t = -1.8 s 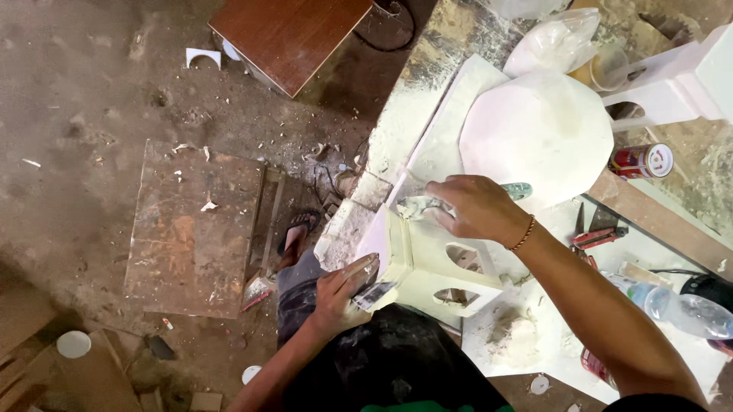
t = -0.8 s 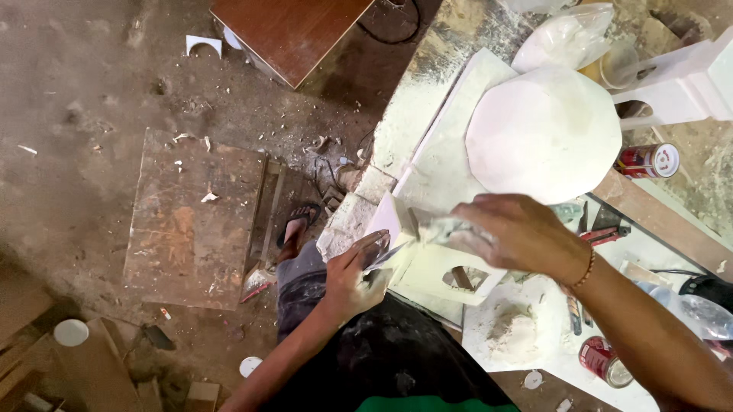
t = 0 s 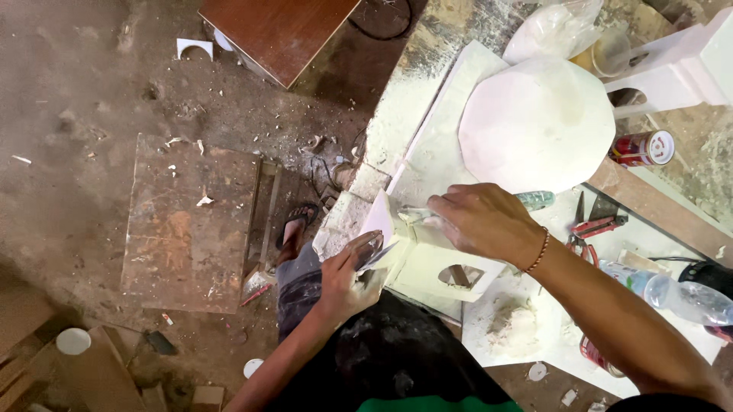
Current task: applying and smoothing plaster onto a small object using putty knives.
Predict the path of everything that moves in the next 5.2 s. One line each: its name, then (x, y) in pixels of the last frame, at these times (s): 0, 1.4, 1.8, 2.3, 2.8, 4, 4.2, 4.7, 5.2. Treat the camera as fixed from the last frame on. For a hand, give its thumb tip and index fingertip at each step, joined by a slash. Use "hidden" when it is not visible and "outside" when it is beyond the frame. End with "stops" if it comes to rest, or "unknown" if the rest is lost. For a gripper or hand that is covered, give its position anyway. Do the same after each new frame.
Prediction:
small white tower model with arched openings: (428, 256) (428, 255) (431, 258) (425, 258) (438, 239) (448, 254) stops
wide putty knife with green handle: (449, 211) (446, 204) (454, 219) (441, 210) (516, 216) (381, 257) (387, 237) (287, 302) (304, 298)
narrow metal putty knife: (373, 259) (369, 294) (376, 261) (366, 296) (377, 213) (327, 244) (321, 229) (237, 180) (269, 258)
left hand: (386, 266)/(379, 245) (387, 288)/(379, 264) (390, 262)/(378, 251) (384, 289)/(378, 265) (399, 221)/(379, 201) (334, 249)/(338, 238) (318, 239)/(318, 246) (246, 245)/(240, 199) (223, 316)/(222, 286)
right hand: (444, 221)/(439, 212) (434, 212)/(432, 202) (447, 228)/(446, 223) (433, 216)/(432, 212) (500, 228)/(510, 229) (391, 253)/(384, 220) (382, 239)/(402, 203) (285, 338)/(275, 265) (304, 315)/(295, 288)

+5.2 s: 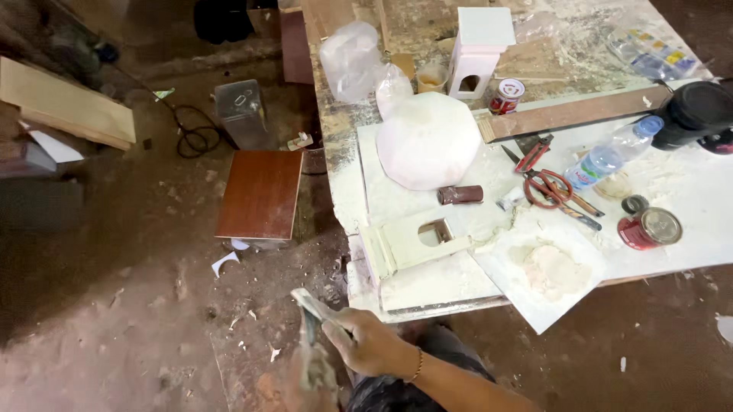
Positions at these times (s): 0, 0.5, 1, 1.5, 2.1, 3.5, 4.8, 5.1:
small white tower model with arched openings: (413, 240) (413, 240) (413, 240) (404, 245) (399, 247) (404, 241) stops
wide putty knife with green handle: (328, 319) (402, 335) (484, 243) (449, 217) (425, 220) (438, 276) (472, 208) (460, 203)
narrow metal putty knife: (308, 326) (341, 313) (346, 354) (355, 241) stops
left hand: (299, 385)/(289, 366) (351, 348)/(345, 331) (378, 345)/(368, 343) (376, 261)/(353, 249) (374, 254)/(353, 241) (373, 250)/(350, 238) (376, 255)/(357, 241) (376, 255)/(355, 241)
right hand: (326, 322)/(325, 323) (405, 348)/(373, 323) (477, 237)/(477, 246) (441, 228)/(430, 209) (409, 235)/(427, 228) (433, 286)/(429, 250) (472, 221)/(458, 198) (453, 218)/(457, 209)

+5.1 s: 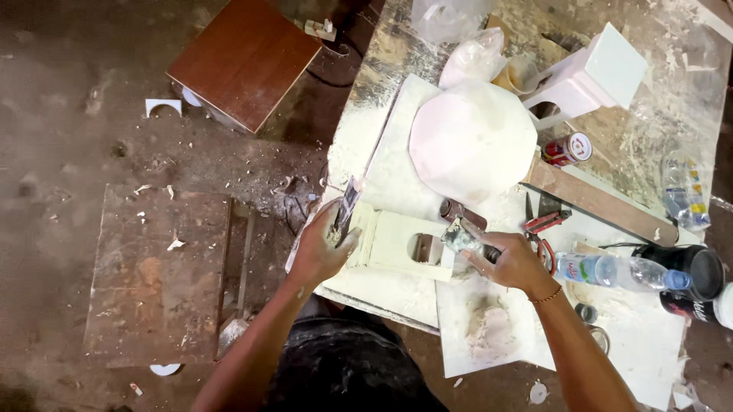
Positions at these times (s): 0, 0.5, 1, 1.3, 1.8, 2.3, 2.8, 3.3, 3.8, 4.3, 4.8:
wide putty knife with green handle: (476, 244) (439, 246) (476, 291) (440, 285) (427, 273) (412, 287) (406, 278) (382, 266) (311, 305) (308, 352) (399, 306)
narrow metal putty knife: (346, 209) (342, 215) (341, 215) (342, 213) (342, 212) (343, 209) (345, 208) (324, 290) (286, 320) (255, 362) (222, 254)
left hand: (355, 236)/(341, 206) (353, 237)/(339, 208) (353, 239)/(338, 209) (352, 236)/(340, 207) (352, 237)/(339, 208) (354, 233)/(332, 203) (354, 237)/(342, 209) (324, 306)/(330, 309) (277, 340)/(308, 338) (281, 338)/(266, 338) (261, 256)/(247, 262)
right hand: (459, 254)/(468, 247) (432, 264)/(423, 232) (464, 302)/(457, 271) (426, 297)/(425, 273) (414, 286)/(408, 252) (401, 297)/(407, 256) (393, 288)/(402, 261) (382, 269)/(386, 247) (312, 329)/(303, 308) (304, 353)/(301, 358) (377, 310)/(409, 259)

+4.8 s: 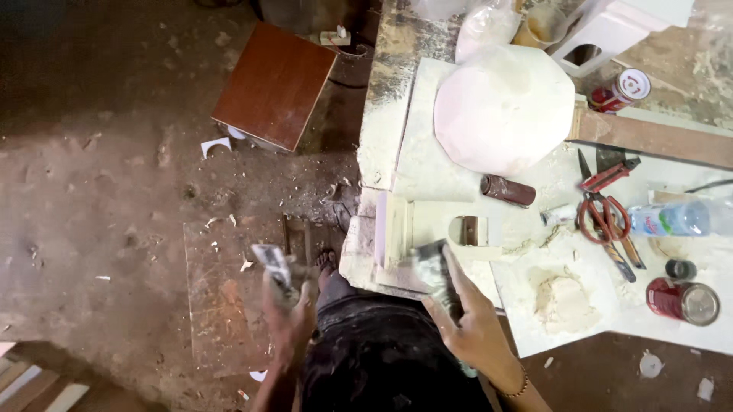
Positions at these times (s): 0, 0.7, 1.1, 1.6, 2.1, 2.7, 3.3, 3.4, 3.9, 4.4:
wide putty knife with green handle: (447, 292) (411, 270) (409, 243) (414, 254) (449, 231) (428, 265) (460, 268) (454, 284) (453, 270) (425, 280)
narrow metal putty knife: (276, 269) (376, 191) (374, 200) (370, 204) (372, 197) (378, 196) (378, 195) stops
left hand: (309, 265)/(299, 272) (395, 206)/(366, 191) (383, 219)/(367, 196) (376, 231)/(370, 205) (384, 224)/(374, 200) (390, 216)/(379, 201) (391, 213)/(379, 200) (392, 213)/(380, 197) (390, 212)/(377, 196) (391, 211)/(373, 189)
right hand: (425, 299)/(450, 243) (394, 286)/(409, 246) (394, 250)/(405, 228) (399, 258)/(411, 233) (429, 226)/(447, 199) (412, 272)/(444, 242) (440, 271)/(477, 243) (439, 286)/(464, 257) (442, 280)/(437, 252) (419, 296)/(419, 294)

